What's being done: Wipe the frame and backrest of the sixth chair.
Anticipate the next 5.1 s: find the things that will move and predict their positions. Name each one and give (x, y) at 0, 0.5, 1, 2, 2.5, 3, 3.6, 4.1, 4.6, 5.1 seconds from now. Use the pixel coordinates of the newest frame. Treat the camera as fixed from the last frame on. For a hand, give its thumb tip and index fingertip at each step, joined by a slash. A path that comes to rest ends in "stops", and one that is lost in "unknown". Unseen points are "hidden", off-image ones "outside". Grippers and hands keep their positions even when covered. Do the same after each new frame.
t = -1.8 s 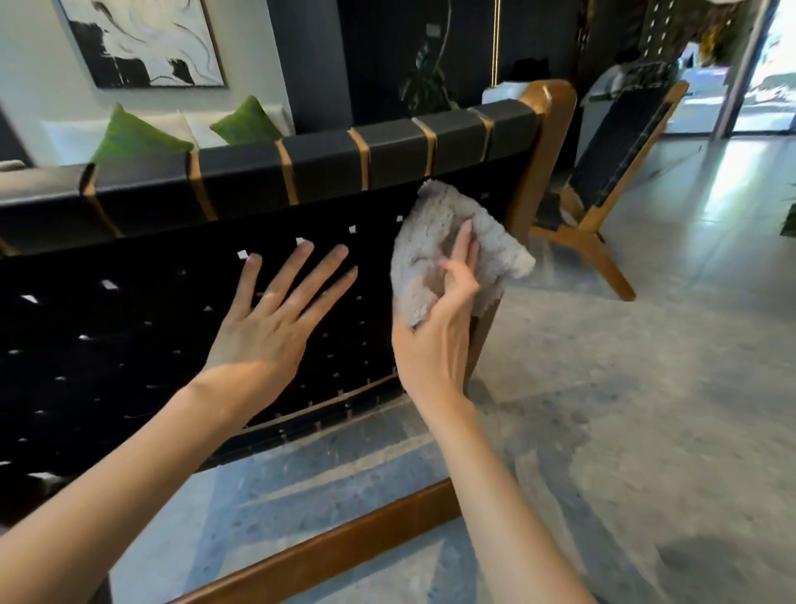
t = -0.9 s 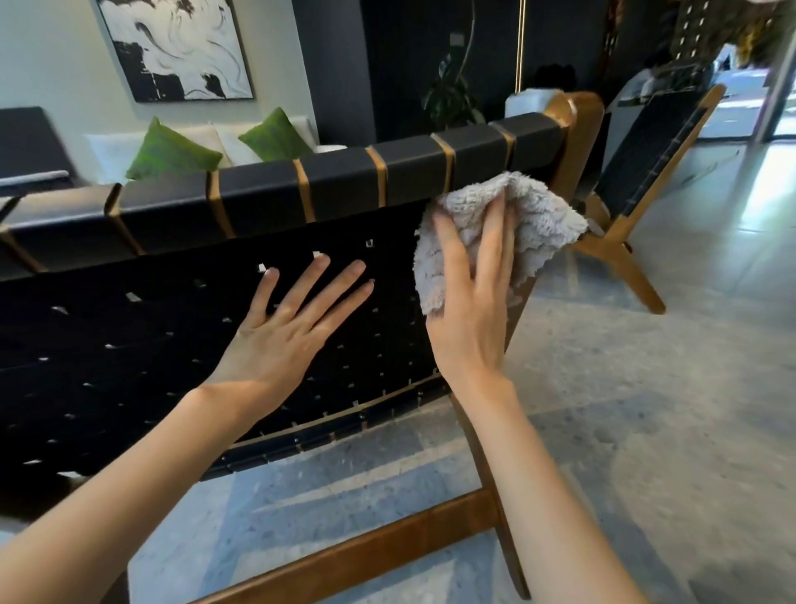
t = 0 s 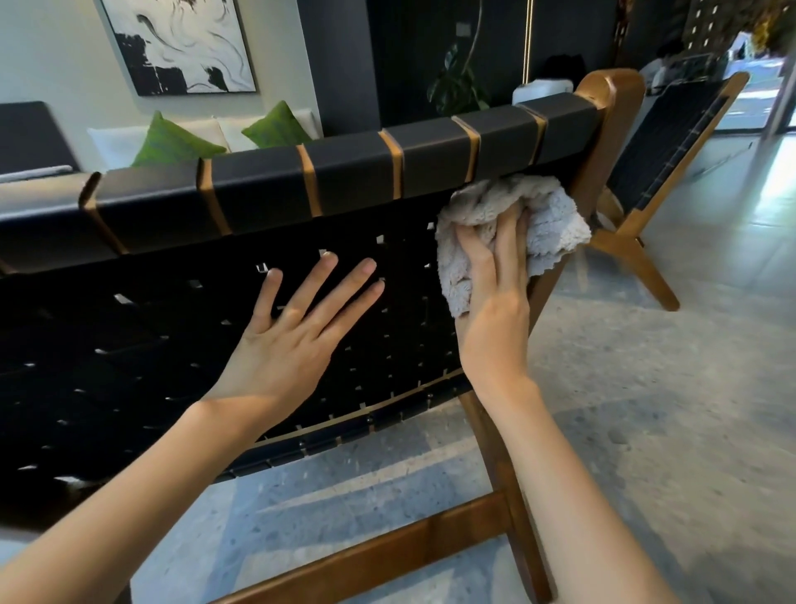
gray fluffy cleaning cloth: (507, 234) (464, 338) (458, 386) (437, 269) (433, 394) (452, 262) (404, 255) (396, 355) (382, 396) (307, 350)
left hand: (310, 333)/(368, 277) (321, 348)/(370, 287) (314, 357)/(359, 296) (297, 342)/(337, 278) (294, 349)/(337, 283) (280, 364)/(281, 291) (261, 360)/(273, 296) (267, 378)/(288, 320) (259, 394)/(281, 323) (232, 367)/(231, 290)
right hand: (466, 270)/(465, 219) (415, 373)/(412, 330) (459, 413)/(434, 376) (413, 313)/(392, 255) (438, 431)/(403, 384) (432, 297)/(434, 256) (381, 276)/(361, 224) (386, 418)/(363, 372) (381, 438)/(366, 397) (324, 329)/(323, 310)

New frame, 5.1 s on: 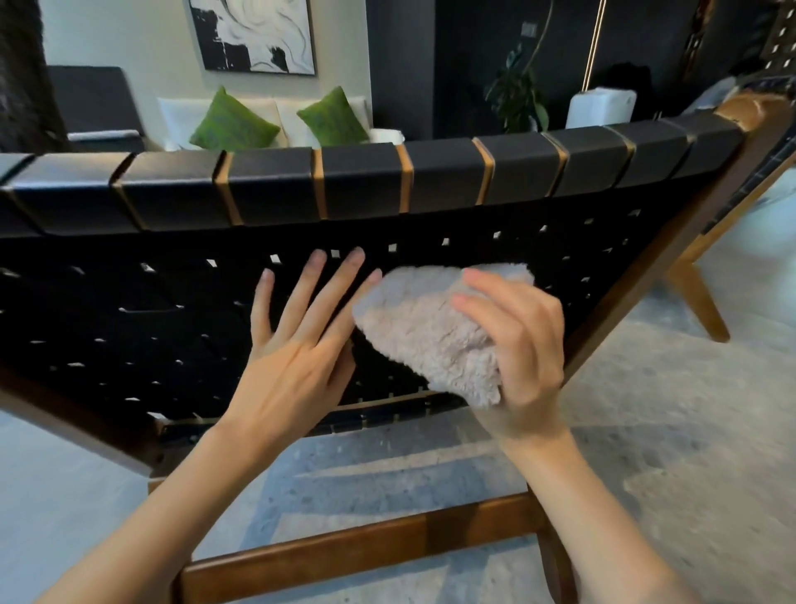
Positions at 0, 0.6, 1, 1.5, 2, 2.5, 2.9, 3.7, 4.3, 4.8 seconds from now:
gray fluffy cleaning cloth: (444, 324) (426, 262) (421, 327) (421, 258) (400, 400) (378, 391) (333, 263) (358, 414) (247, 335) (236, 270)
left hand: (340, 333)/(364, 263) (322, 323)/(348, 262) (308, 346)/(336, 276) (276, 356)/(296, 280) (294, 355)/(302, 286) (301, 371)/(289, 310) (251, 361)/(227, 281) (243, 395)/(217, 331) (212, 382)/(166, 309) (190, 381)/(146, 310)
right hand: (460, 307)/(466, 290) (407, 275)/(434, 231) (439, 326)/(416, 303) (437, 261)/(427, 231) (420, 413)/(401, 391) (381, 407)/(383, 370) (321, 275)/(341, 230) (347, 427)/(334, 394) (243, 351)/(234, 315) (250, 307)/(214, 245)

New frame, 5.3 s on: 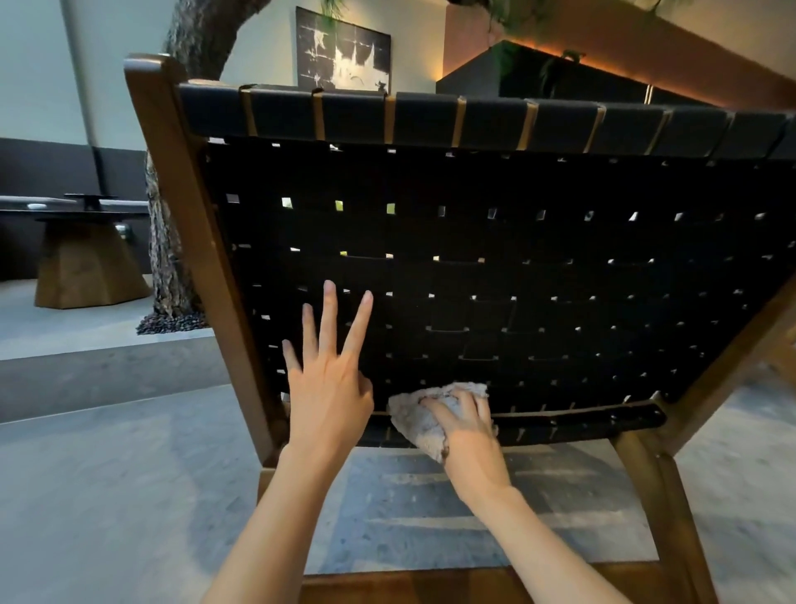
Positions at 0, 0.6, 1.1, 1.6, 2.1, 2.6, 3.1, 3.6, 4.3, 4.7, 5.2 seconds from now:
gray fluffy cleaning cloth: (435, 416) (401, 241) (386, 276) (384, 416) (322, 199) (319, 307) (315, 408) (264, 194) (299, 332) (325, 416) (365, 426)
left hand: (359, 367)/(357, 288) (275, 304)/(237, 226) (228, 327)/(215, 237) (223, 351)/(199, 239) (229, 306)/(178, 218) (225, 314)/(177, 226) (196, 321)/(175, 221) (188, 285)/(150, 203) (227, 324)/(180, 259) (252, 380)/(219, 317) (290, 455)/(304, 386)
right hand: (440, 431)/(419, 388) (405, 259)/(409, 204) (398, 309)/(378, 244) (395, 427)/(366, 385) (329, 229)/(331, 158) (325, 339)/(304, 285) (338, 423)/(318, 390) (239, 240)/(261, 171) (294, 380)/(288, 336) (309, 425)/(308, 401) (373, 427)/(361, 408)

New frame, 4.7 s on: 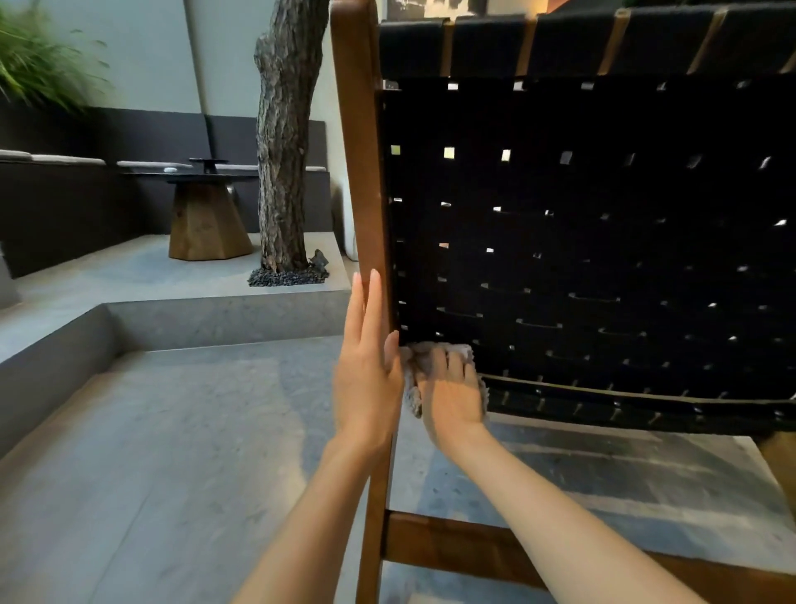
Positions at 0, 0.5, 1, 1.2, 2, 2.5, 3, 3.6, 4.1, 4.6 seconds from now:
gray fluffy cleaning cloth: (444, 374) (485, 388) (671, 413) (789, 424) outside outside outside outside (586, 408) (461, 391)
left hand: (396, 331)/(374, 268) (419, 406)/(441, 342) (586, 442)/(622, 381) (643, 450)/(668, 394) (740, 405)/(743, 341) outside (729, 387)/(759, 320) (664, 412)/(699, 358) (529, 408)/(552, 364) (381, 397)/(375, 401)
right hand: (429, 381)/(427, 357) (494, 390)/(479, 370) (687, 430)/(653, 381) (794, 448)/(768, 399) outside outside outside outside (584, 448)/(592, 384) (453, 426)/(455, 362)

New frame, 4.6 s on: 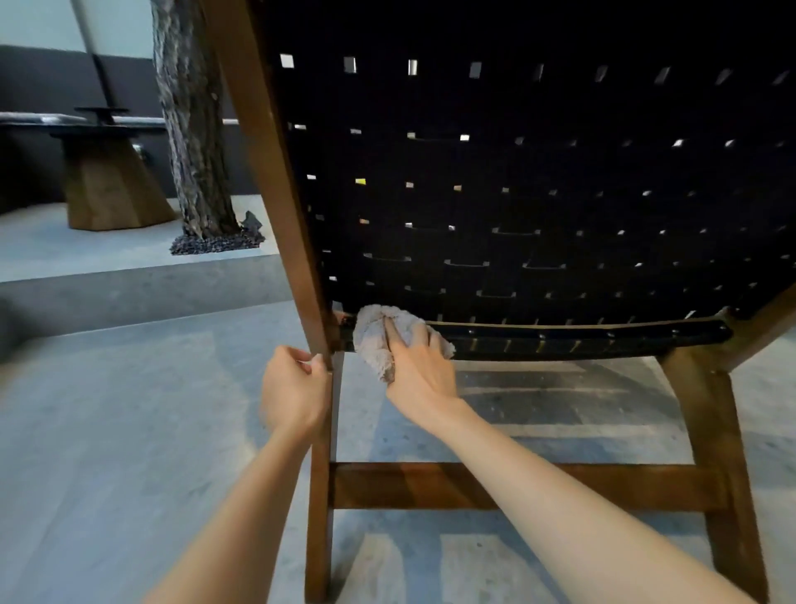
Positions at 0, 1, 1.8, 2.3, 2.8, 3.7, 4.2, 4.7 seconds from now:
gray fluffy cleaning cloth: (396, 339) (330, 312) (315, 305) (327, 323) (314, 284) (275, 116) (317, 334) (327, 365)
left hand: (311, 352)/(306, 357) (320, 354)/(313, 320) (269, 308)/(278, 286) (319, 348)/(320, 308) (303, 290)/(296, 252) (257, 142)/(209, 47) (300, 335)/(304, 297) (312, 360)/(321, 333)
right hand: (389, 373)/(388, 311) (317, 374)/(336, 267) (334, 344)/(329, 271) (335, 336)/(335, 280) (324, 293)/(322, 251) (283, 151)/(276, 99) (320, 346)/(317, 337) (332, 373)/(333, 355)

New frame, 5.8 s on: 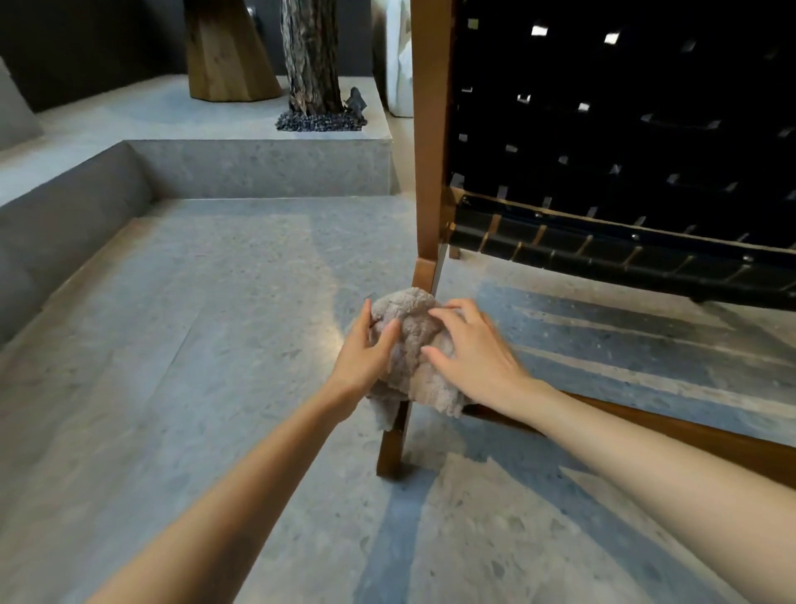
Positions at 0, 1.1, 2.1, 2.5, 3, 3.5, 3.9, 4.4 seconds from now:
gray fluffy cleaning cloth: (412, 349) (445, 339) (452, 277) (443, 323) (491, 261) (488, 253) (588, 275) (739, 309)
left hand: (398, 320)/(379, 297) (434, 316)/(422, 286) (419, 296)/(409, 256) (422, 301)/(416, 258) (419, 327)/(413, 263) (441, 345)/(452, 279) (535, 368)/(547, 314) (734, 408)/(730, 386)
right hand: (419, 343)/(430, 304) (471, 328)/(479, 314) (456, 260)/(453, 239) (436, 317)/(434, 297) (472, 283)/(459, 254) (486, 267)/(457, 249) (587, 290)/(553, 273) (760, 313)/(697, 295)

